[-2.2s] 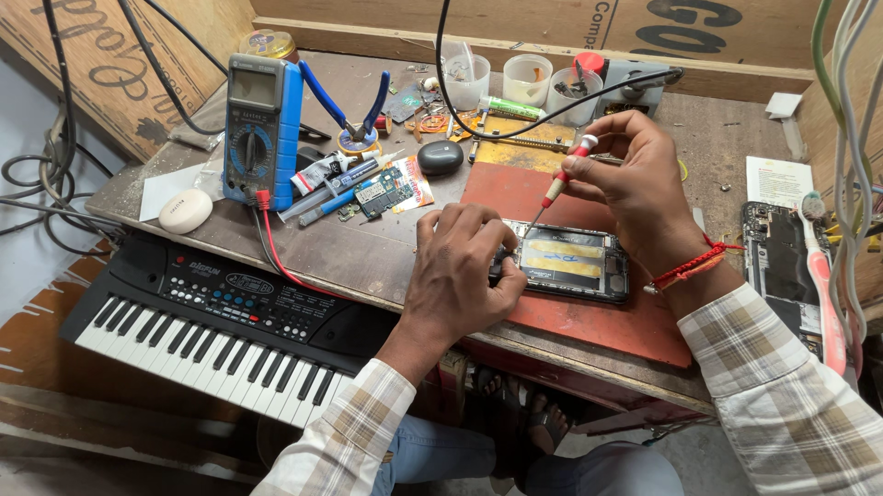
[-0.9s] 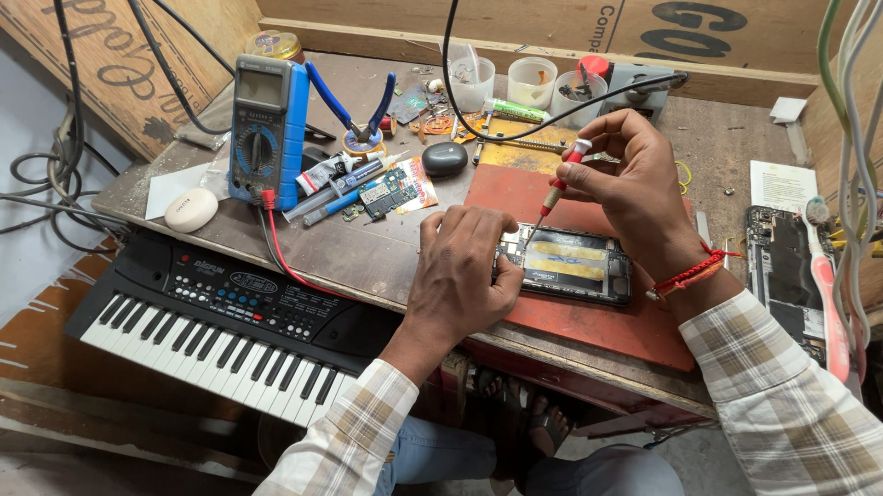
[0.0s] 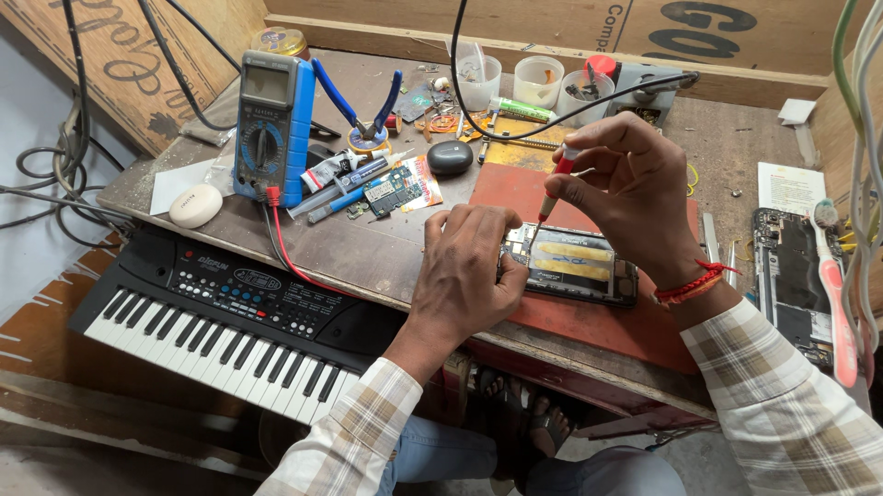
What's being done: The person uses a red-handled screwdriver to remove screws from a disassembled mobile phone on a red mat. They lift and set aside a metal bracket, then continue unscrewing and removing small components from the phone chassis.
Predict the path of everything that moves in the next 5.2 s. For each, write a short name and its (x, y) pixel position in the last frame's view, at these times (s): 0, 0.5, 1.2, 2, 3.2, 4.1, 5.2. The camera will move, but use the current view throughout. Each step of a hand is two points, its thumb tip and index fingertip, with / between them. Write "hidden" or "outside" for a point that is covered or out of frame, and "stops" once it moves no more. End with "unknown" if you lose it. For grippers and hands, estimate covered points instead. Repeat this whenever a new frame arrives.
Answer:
red-handled screwdriver: (553, 190) (548, 196) (541, 197) (540, 201) (553, 177) (533, 189) (552, 210)
left hand: (504, 260)/(513, 224) (504, 257)/(513, 221) (504, 258)/(513, 222) (506, 258)/(513, 220) (458, 229)/(464, 197) stops
right hand: (553, 181)/(569, 145) (547, 192)/(554, 157) (545, 195)/(552, 161) (553, 200)/(557, 172) (557, 166)/(581, 135) (547, 178)/(567, 154) (551, 184)/(569, 157)

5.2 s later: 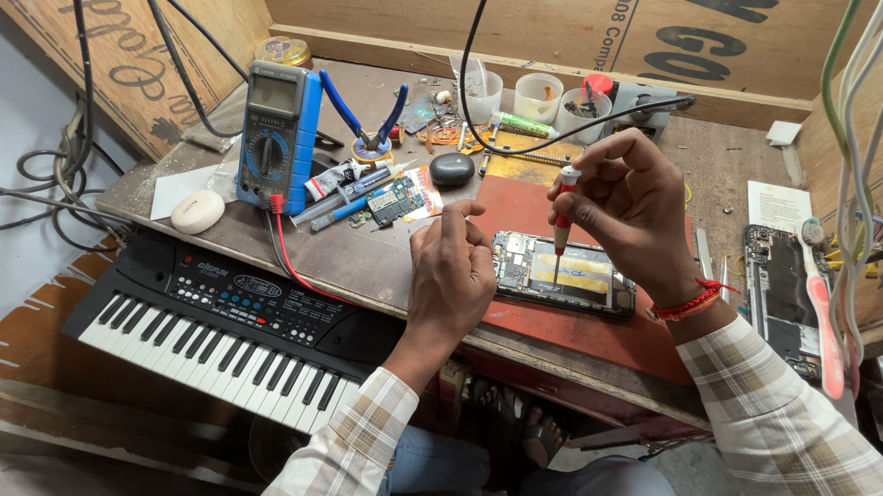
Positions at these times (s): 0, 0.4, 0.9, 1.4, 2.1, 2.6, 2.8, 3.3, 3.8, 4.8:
red-handled screwdriver: (563, 222) (548, 222) (547, 221) (529, 227) (524, 230) (517, 240) (514, 245) (508, 249) stops
left hand: (472, 243)/(478, 213) (473, 242)/(479, 218) (470, 243)/(478, 213) (452, 240)/(460, 209) (462, 243)/(471, 208) stops
right hand: (563, 196)/(581, 170) (553, 200)/(572, 175) (556, 199)/(573, 172) (543, 215)/(562, 188) (542, 217)/(558, 191) (528, 234)/(538, 207) (524, 243)/(531, 211) (515, 265)/(517, 222) (510, 273)/(516, 228) (514, 263)/(518, 222)

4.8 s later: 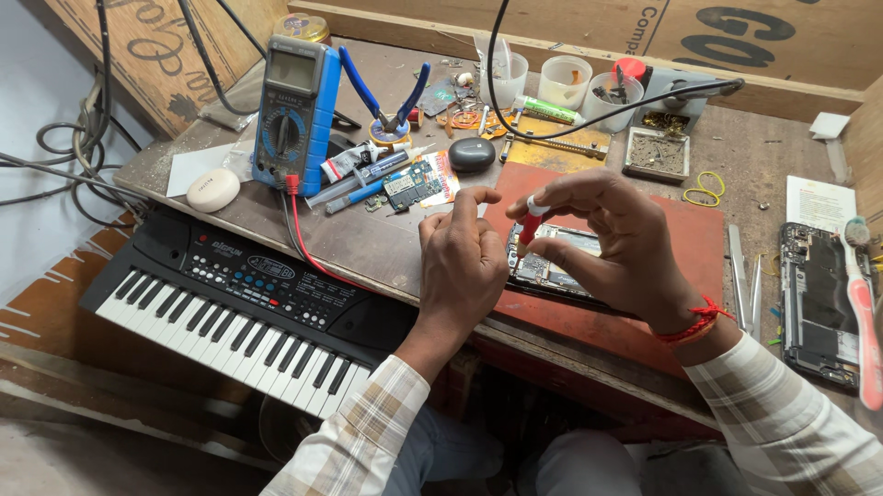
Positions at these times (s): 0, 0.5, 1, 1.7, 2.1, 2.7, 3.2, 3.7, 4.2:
red-handled screwdriver: (527, 231) (533, 229) (527, 232) (534, 235) (549, 225) (573, 200) stops
left hand: (484, 233)/(493, 193) (482, 233)/(491, 195) (482, 234)/(491, 196) (496, 272)/(500, 262) (513, 290)/(506, 284) (501, 277)/(495, 287) (487, 265)/(483, 263) (473, 267)/(469, 262) (472, 268)/(468, 260)
right hand: (537, 247)/(545, 204) (536, 237)/(549, 199) (540, 239)/(545, 198) (538, 246)/(554, 202) (564, 220)/(586, 187) (595, 184)/(627, 167) (592, 183)/(627, 166) (590, 181)/(623, 160) (599, 179)/(632, 159)

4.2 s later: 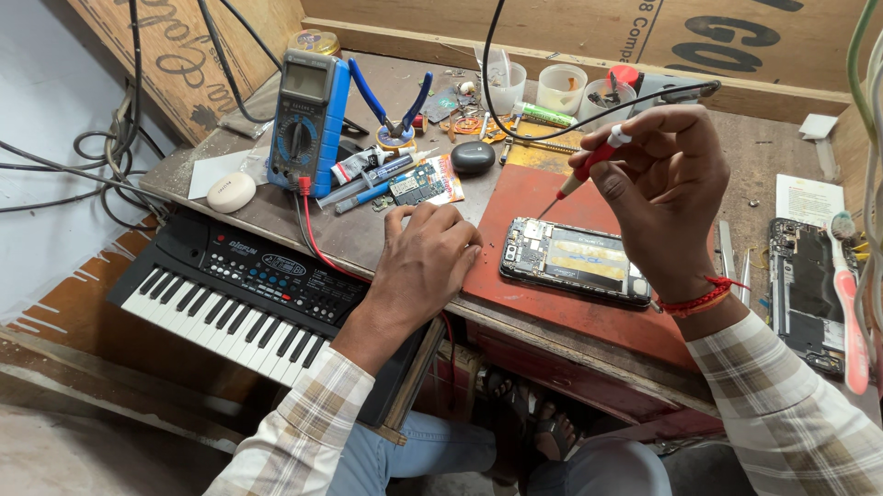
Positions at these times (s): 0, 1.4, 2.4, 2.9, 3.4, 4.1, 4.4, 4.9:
red-handled screwdriver: (579, 175) (656, 229) (641, 239) (651, 265) (651, 283) (666, 292) (660, 291) (672, 299)
left hand: (479, 253)/(475, 246) (601, 315)/(596, 215) (621, 305)/(613, 236) (616, 310)/(602, 250) (610, 319)/(587, 266) stops
right hand: (600, 158)/(631, 137) (659, 213)/(667, 186) (641, 218)/(655, 193) (657, 263)/(672, 231) (659, 267)/(687, 240) (664, 294)/(711, 262) (659, 286)/(691, 253) (671, 289)/(715, 258)

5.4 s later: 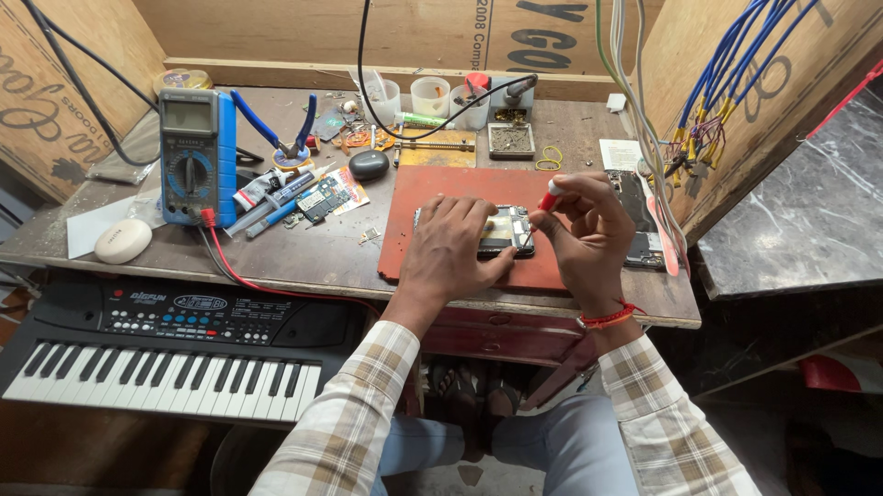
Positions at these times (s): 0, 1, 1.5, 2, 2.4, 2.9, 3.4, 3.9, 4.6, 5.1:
red-handled screwdriver: (539, 215) (546, 211) (544, 210) (548, 212) (576, 201) (580, 203) (579, 207) (572, 210) (562, 214) (552, 216)
left hand: (510, 253)/(491, 213) (510, 252)/(491, 212) (510, 252)/(491, 212) (523, 261)/(510, 239) (524, 251)/(519, 247) (518, 248)/(516, 234) (514, 250)/(516, 246) (520, 253)/(515, 247) (514, 260)/(517, 225) (509, 259)/(515, 215)
right hand: (531, 218)/(555, 182) (540, 208)/(565, 177) (548, 202)/(564, 173) (558, 202)/(574, 172) (589, 196)/(611, 169) (596, 195)/(621, 167) (589, 201)/(614, 176) (584, 206)/(606, 181) (568, 205)/(596, 182) (559, 206)/(584, 183)

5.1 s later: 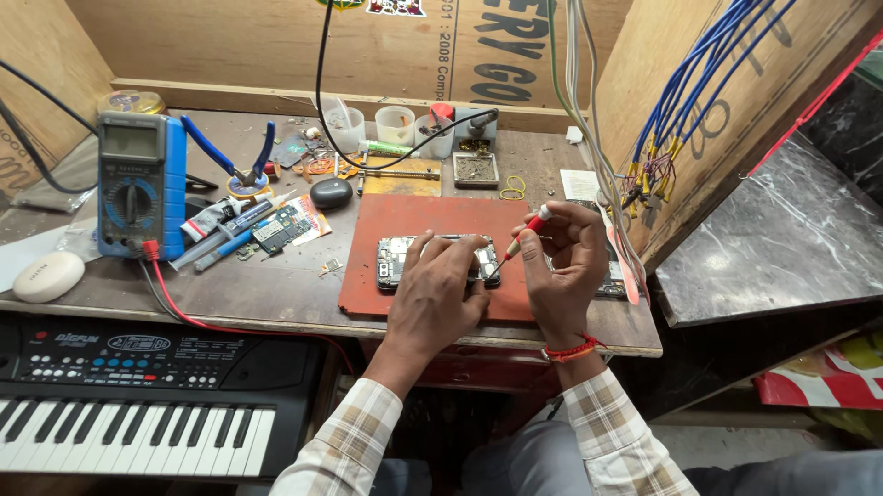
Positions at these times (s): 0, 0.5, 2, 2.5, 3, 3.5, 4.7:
red-handled screwdriver: (520, 240) (518, 243) (500, 248) (505, 249) (504, 248) (502, 248) (528, 238)
left hand: (478, 284)/(483, 239) (478, 286)/(480, 241) (469, 285)/(474, 243) (471, 289)/(474, 243) (470, 288)/(476, 244) (473, 287)/(475, 256) (482, 276)/(473, 271)
right hand: (527, 230)/(551, 206) (525, 232)/(547, 208) (501, 245)/(519, 214) (509, 241)/(526, 212) (510, 242)/(524, 215) (505, 241)/(524, 213) (544, 230)/(564, 208)

